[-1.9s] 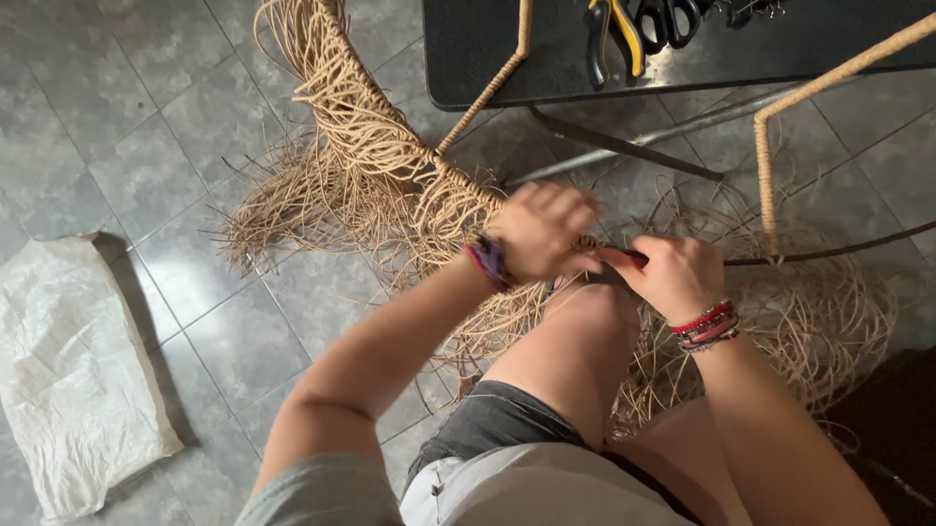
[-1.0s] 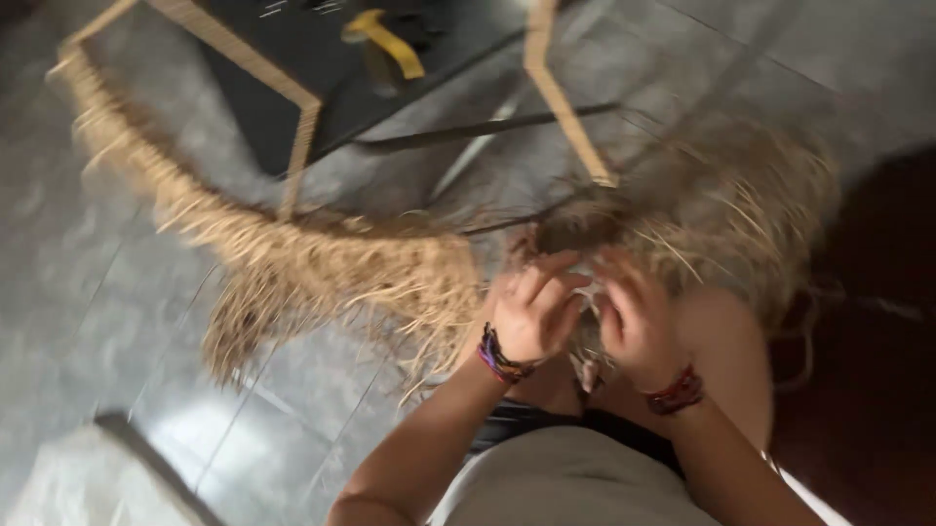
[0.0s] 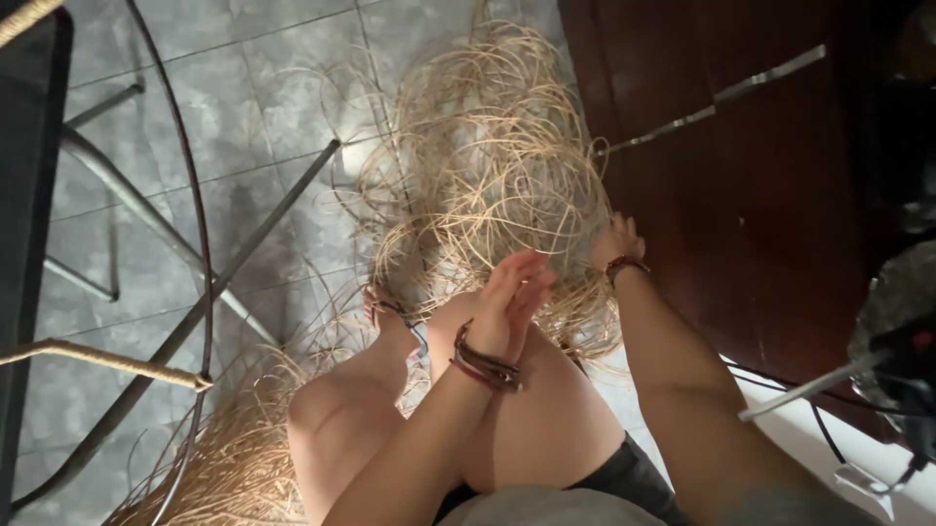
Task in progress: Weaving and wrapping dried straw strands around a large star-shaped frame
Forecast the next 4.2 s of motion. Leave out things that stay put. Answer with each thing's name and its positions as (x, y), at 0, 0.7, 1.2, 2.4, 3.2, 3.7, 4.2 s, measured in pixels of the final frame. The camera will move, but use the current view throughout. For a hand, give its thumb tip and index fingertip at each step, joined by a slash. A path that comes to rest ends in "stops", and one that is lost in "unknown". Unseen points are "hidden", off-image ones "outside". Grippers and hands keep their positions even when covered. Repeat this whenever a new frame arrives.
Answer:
thin dried straw strand: hidden (631, 190) (530, 351) outside (336, 375) (440, 423) (357, 367)
left hand: (512, 269)/(528, 253) (544, 255)/(580, 250) (535, 348)/(526, 335) (412, 453)/(442, 442) (337, 398)/(369, 397) (418, 441)/(419, 445) (369, 368)/(398, 366)
right hand: (599, 245)/(599, 228) (594, 349)/(594, 348) (525, 352)/(482, 351) (447, 438)/(431, 463) (432, 445)/(413, 437) (447, 318)/(412, 315) (442, 431)/(414, 432)

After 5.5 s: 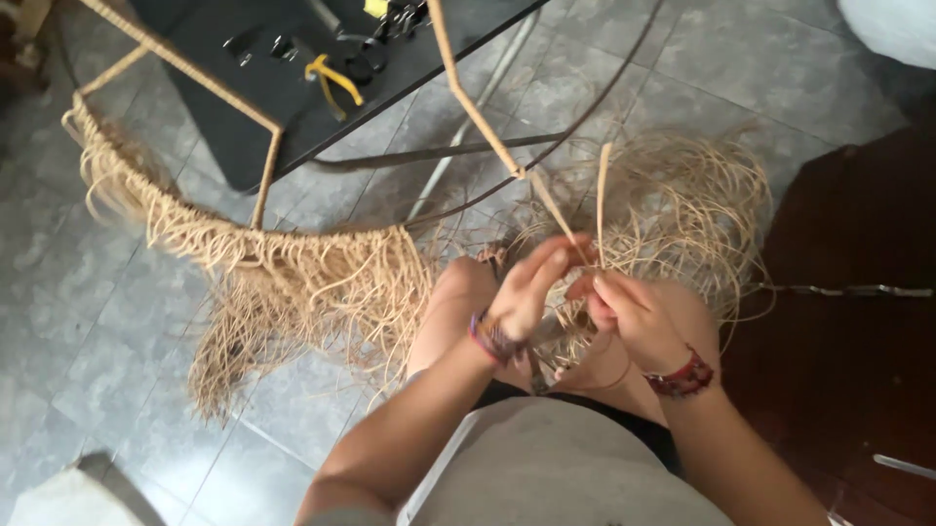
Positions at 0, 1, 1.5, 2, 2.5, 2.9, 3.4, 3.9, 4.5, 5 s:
thin dried straw strand: (592, 273) (534, 286) (507, 299) (484, 297) (499, 295) (486, 285) (478, 276) (470, 258) (448, 231) (460, 228)
left hand: (563, 254)/(590, 235) (508, 287)/(493, 309) (509, 300)/(494, 258) (470, 307)/(451, 252) (508, 313)/(488, 254) (510, 318)/(483, 274) (438, 288)/(427, 293) (400, 277)/(386, 242) (469, 239)/(453, 237) (475, 256)/(480, 251)
right hand: (600, 276)/(568, 288) (552, 290)/(555, 307) (514, 303)/(521, 300) (497, 296)/(481, 285) (503, 297)/(496, 291) (500, 294)/(485, 288) (533, 272)/(522, 269) (505, 251)/(490, 253) (432, 215)/(434, 218) (452, 242)/(439, 209)

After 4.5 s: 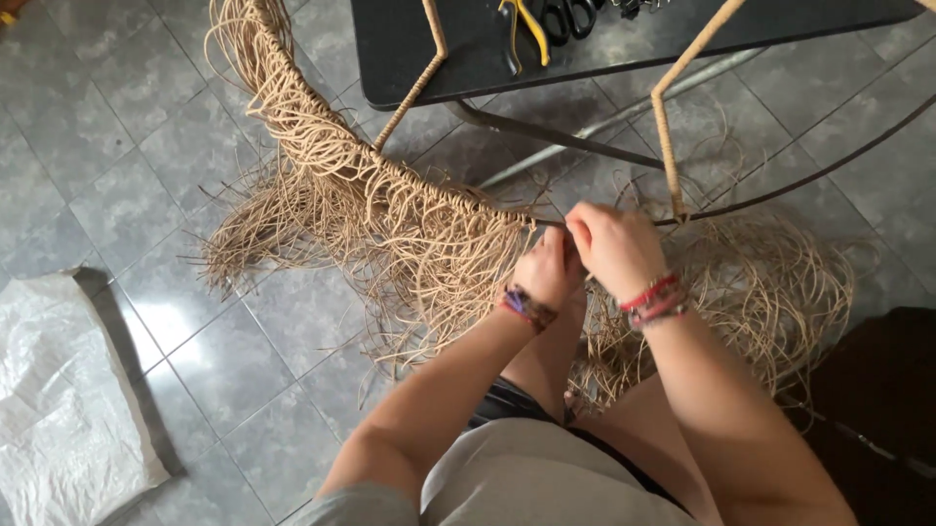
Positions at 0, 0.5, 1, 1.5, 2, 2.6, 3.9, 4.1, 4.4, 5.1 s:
thin dried straw strand: (570, 241) (586, 245) (591, 278) (586, 251) (587, 255) (581, 264) (548, 262) (542, 264) (527, 268) (518, 267)
left hand: (580, 255)/(564, 245) (576, 274)/(580, 269) (605, 225)/(593, 221) (596, 295)/(591, 288) (598, 288)/(598, 283) (592, 312)/(589, 322) (534, 324)/(544, 298) (524, 335)/(524, 299) (541, 303)/(535, 290) (544, 247)/(532, 248)
right hand: (571, 222)/(571, 226) (588, 265)/(592, 226) (613, 258)/(619, 250) (604, 271)/(596, 272) (593, 267)/(590, 267) (594, 268)/(592, 268) (563, 266)/(559, 266) (558, 269)/(552, 267) (548, 268)/(542, 269) (555, 255)/(541, 246)

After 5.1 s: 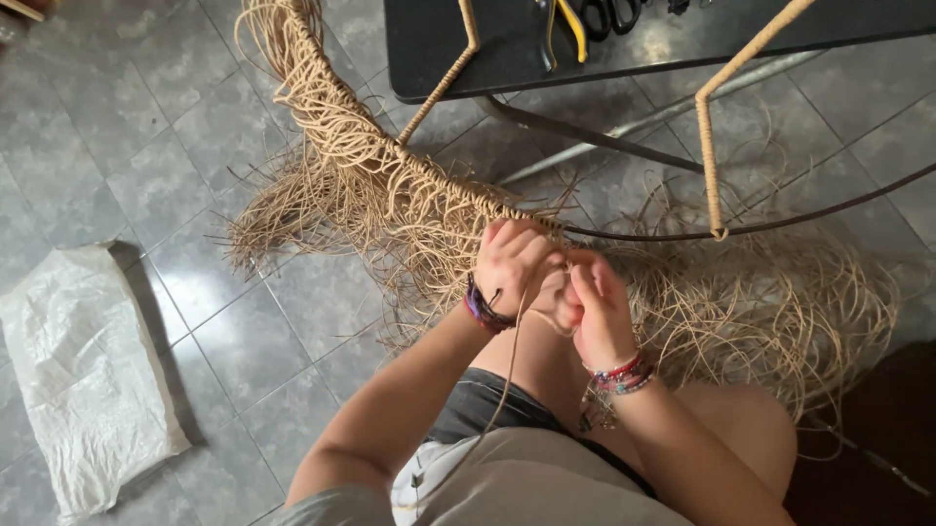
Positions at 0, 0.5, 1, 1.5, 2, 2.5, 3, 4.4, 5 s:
thin dried straw strand: (538, 278) (558, 242) (559, 235) (539, 256) (529, 265) (527, 261) (523, 267) hidden hidden
left hand: (567, 259)/(553, 258) (544, 164)/(557, 194) (500, 110)/(516, 151) (526, 268)/(536, 309) (542, 282)/(546, 273) (513, 266)/(492, 236) (507, 306)/(491, 316) (876, 426)/(872, 416) (883, 430)/(877, 428)
right hand: (578, 266)/(564, 256) (577, 274)/(563, 292) (559, 282)/(558, 320) (580, 304)/(572, 272) (552, 244)/(537, 208) (549, 237)/(545, 221) (543, 244)/(551, 214) (790, 446)/(786, 446) (855, 445)/(863, 448)

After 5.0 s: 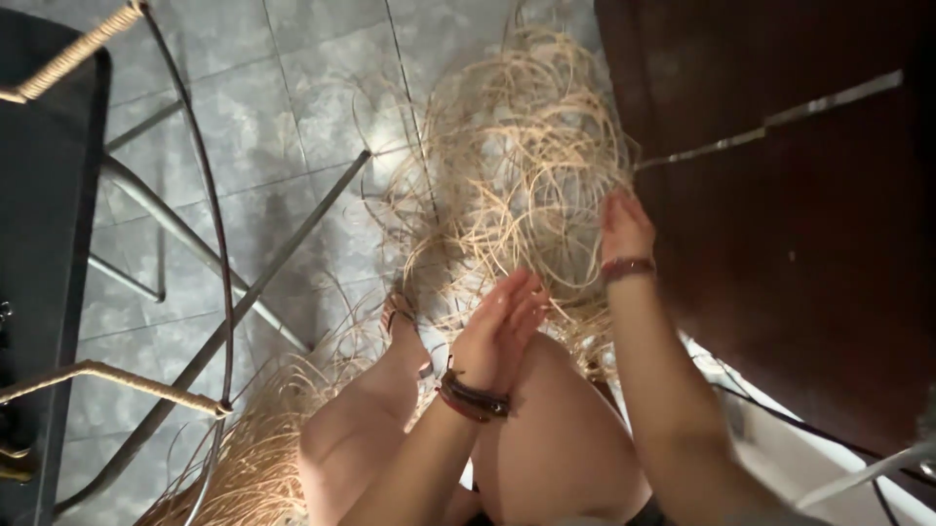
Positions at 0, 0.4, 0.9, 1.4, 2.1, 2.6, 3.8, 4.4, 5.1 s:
thin dried straw strand: (607, 197) (577, 320) (496, 433) (447, 419) (409, 479) (461, 439) (468, 416) outside outside
left hand: (503, 293)/(522, 272) (538, 272)/(579, 257) (501, 432)/(501, 417) (414, 353)/(440, 327) (379, 393)/(421, 346) (415, 428)/(413, 421) (438, 456)/(435, 439) (211, 519)/(265, 464) outside
right hand: (616, 200)/(623, 193) (605, 331)/(603, 330) (524, 325)/(496, 325) (458, 412)/(444, 439) (422, 454)/(404, 472) (485, 297)/(455, 332) (439, 293)/(417, 320) outside (347, 509)/(346, 503)

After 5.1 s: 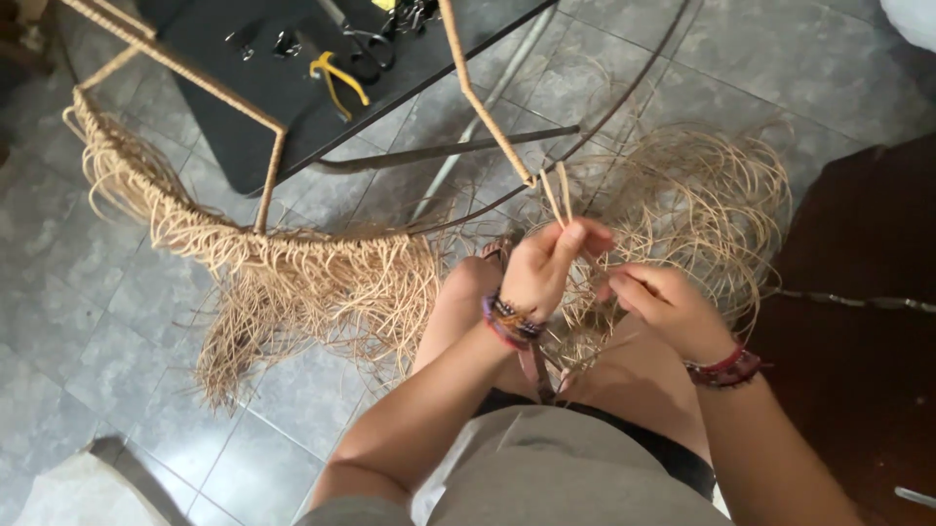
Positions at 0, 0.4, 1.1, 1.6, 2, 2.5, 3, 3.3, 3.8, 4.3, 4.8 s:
thin dried straw strand: (585, 256) (550, 298) (508, 290) (499, 299) (501, 312) (456, 283) (459, 281) (417, 206) (464, 231) (474, 239) (464, 240)
left hand: (590, 221)/(609, 241) (538, 311)/(537, 294) (482, 399)/(435, 303) (426, 306)/(408, 322) (493, 308)/(481, 268) (364, 300)/(369, 296) (383, 350)/(364, 297) (433, 290)/(439, 272) (479, 256)/(483, 259) (469, 219)/(466, 218) (474, 265)/(472, 255)
right hand: (616, 282)/(600, 282) (572, 306)/(570, 312) (551, 294)/(552, 295) (526, 300)/(529, 299) (504, 310)/(515, 310) (552, 270)/(554, 276) (524, 256)/(512, 251) (476, 191)/(464, 187) (462, 258)/(452, 223) (489, 236)/(483, 227) (497, 247)/(493, 250)

